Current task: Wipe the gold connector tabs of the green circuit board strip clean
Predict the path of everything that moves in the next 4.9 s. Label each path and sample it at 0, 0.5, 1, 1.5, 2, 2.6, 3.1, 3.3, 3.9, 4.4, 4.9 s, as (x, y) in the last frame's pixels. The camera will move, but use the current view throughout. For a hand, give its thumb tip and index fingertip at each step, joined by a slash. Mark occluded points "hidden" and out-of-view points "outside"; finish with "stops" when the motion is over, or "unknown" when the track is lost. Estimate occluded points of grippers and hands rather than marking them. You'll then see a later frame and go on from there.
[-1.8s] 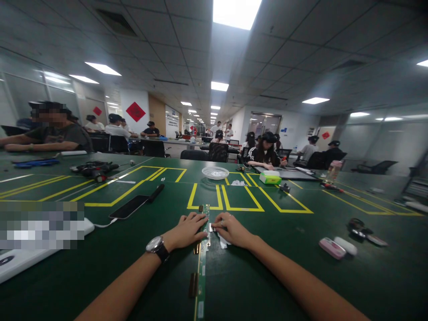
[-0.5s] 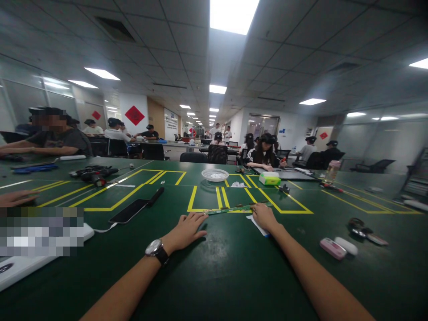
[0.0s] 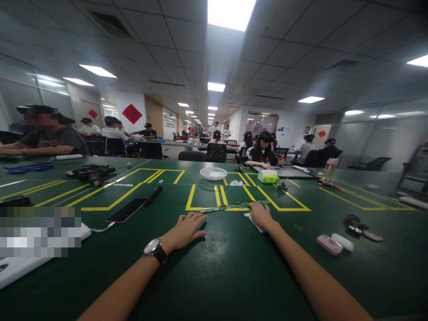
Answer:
green circuit board strip: (233, 207) (230, 209) (197, 255) (198, 257) (197, 260) (197, 260) (196, 261) (197, 260) (197, 256) (231, 211) (239, 205)
white flat ribbon cable with blue tip: (256, 223) (256, 223) (256, 223) (248, 221) (214, 244) (213, 243) (212, 242) (213, 243) (256, 222) stops
left hand: (205, 232)/(209, 216) (206, 220)/(208, 211) (205, 236)/(210, 221) (205, 236)/(208, 218) (206, 241)/(208, 220) (206, 242)/(209, 221) (207, 241)/(210, 217) (207, 241)/(210, 216) (206, 233)/(207, 212) (203, 219)/(205, 206) (208, 232)/(212, 219)
right hand: (252, 210)/(247, 206) (250, 210)/(244, 208) (213, 244)/(200, 240) (244, 211)/(244, 213) (212, 234)/(208, 233) (212, 234)/(208, 232) (213, 234)/(206, 232) (213, 234)/(206, 231) (213, 236)/(200, 231) (252, 209)/(247, 208) (257, 208)/(255, 205)

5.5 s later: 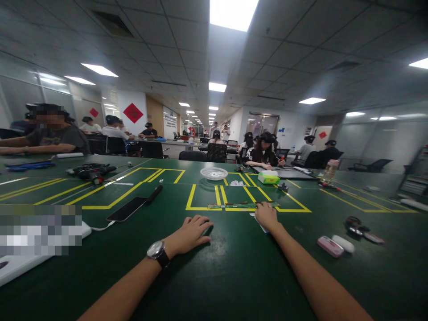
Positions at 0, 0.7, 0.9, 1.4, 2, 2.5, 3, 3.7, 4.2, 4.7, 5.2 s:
green circuit board strip: (241, 206) (241, 206) (240, 206) (239, 205) (210, 247) (205, 254) (205, 253) (205, 257) stops
white flat ribbon cable with blue tip: (259, 223) (259, 223) (259, 223) (259, 223) (259, 223) (259, 223) (259, 223) (259, 226) (239, 219) (221, 238) (219, 239)
left hand: (211, 239)/(215, 225) (211, 239)/(215, 226) (211, 239)/(216, 226) (211, 238)/(216, 225) (209, 230)/(213, 216) (208, 237)/(210, 220) stops
right hand: (258, 209)/(257, 205) (258, 209)/(256, 205) (257, 209)/(254, 206) (256, 210)/(251, 204) (224, 227)/(219, 223) (234, 216)/(229, 215) (246, 240)/(238, 239) (249, 212)/(246, 212) (242, 213)/(241, 213) (217, 229)/(214, 227) (215, 229)/(212, 228)

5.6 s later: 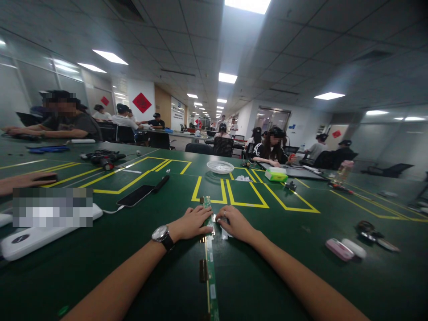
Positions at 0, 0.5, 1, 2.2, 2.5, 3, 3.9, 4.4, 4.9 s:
green circuit board strip: (209, 249) (207, 251) (206, 249) (213, 232) (241, 205) (244, 204) (241, 204) (243, 205) (217, 233)
white flat ribbon cable with blue tip: (225, 232) (226, 232) (226, 232) (266, 214) stops
left hand: (213, 229)/(216, 213) (211, 229)/(218, 212) (212, 228)/(217, 212) (214, 225)/(221, 208) (215, 225)/(223, 209) (217, 230)/(224, 215) (217, 230)/(225, 217) (218, 228)/(226, 215) (215, 219)/(219, 207)
right hand: (220, 222)/(217, 221) (219, 221)/(215, 222) (220, 221)/(215, 222) (238, 214)/(229, 212) (265, 206)/(258, 202) (264, 208)/(256, 202) (263, 209)/(253, 200) (262, 203)/(256, 200) (232, 219)/(225, 215)

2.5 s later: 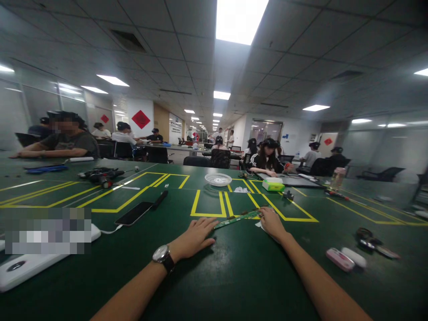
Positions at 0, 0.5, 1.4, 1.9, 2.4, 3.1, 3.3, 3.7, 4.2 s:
green circuit board strip: (239, 218) (242, 217) (240, 217) (242, 218) (217, 249) (209, 262) stops
white flat ribbon cable with blue tip: (259, 225) (259, 225) (259, 225) (259, 225) (259, 225) (254, 224) (253, 223) (270, 231) (254, 228)
left hand: (214, 240)/(221, 223) (216, 246)/(223, 230) (216, 246)/(224, 231) (217, 244)/(224, 229) (213, 234)/(218, 221) (213, 244)/(215, 226) stops
right hand: (263, 218)/(256, 214) (263, 219)/(254, 214) (261, 221)/(252, 212) (260, 214)/(254, 212) (231, 233)/(223, 229) unknown

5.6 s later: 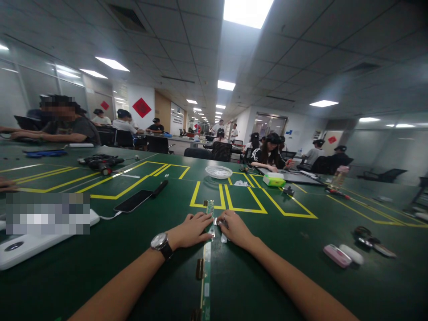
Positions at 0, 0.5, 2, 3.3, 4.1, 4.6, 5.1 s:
left hand: (212, 236)/(217, 220) (211, 246)/(216, 228) (211, 249)/(216, 223) (211, 249)/(215, 227) (212, 249)/(216, 227) (211, 248)/(220, 227) (212, 247)/(220, 228)
right hand: (221, 224)/(218, 223) (221, 230)/(214, 229) (224, 224)/(216, 222) (232, 227)/(221, 230) stops

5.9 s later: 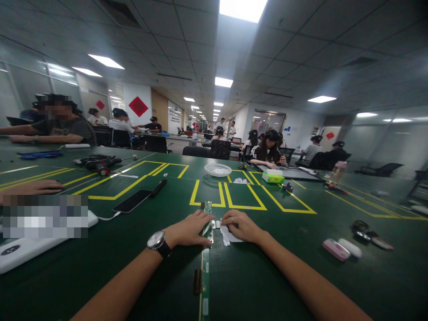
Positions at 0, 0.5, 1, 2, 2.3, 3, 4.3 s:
green circuit board strip: (205, 254) (206, 255) (206, 254) (219, 223) (240, 202) (244, 201) (232, 208)
white flat ribbon cable with blue tip: (228, 235) (229, 235) (229, 235) (264, 222) stops
left hand: (212, 246)/(218, 219) (213, 245)/(218, 220) (213, 243)/(218, 219) (209, 215)/(208, 206) (210, 219)/(209, 210) (212, 226)/(212, 213) (209, 211)/(205, 207)
right hand: (231, 225)/(220, 227) (230, 226)/(221, 228) (231, 225)/(221, 226) (240, 214)/(233, 210) (260, 206)/(257, 206) (260, 208)/(258, 204) (244, 208)/(244, 209)

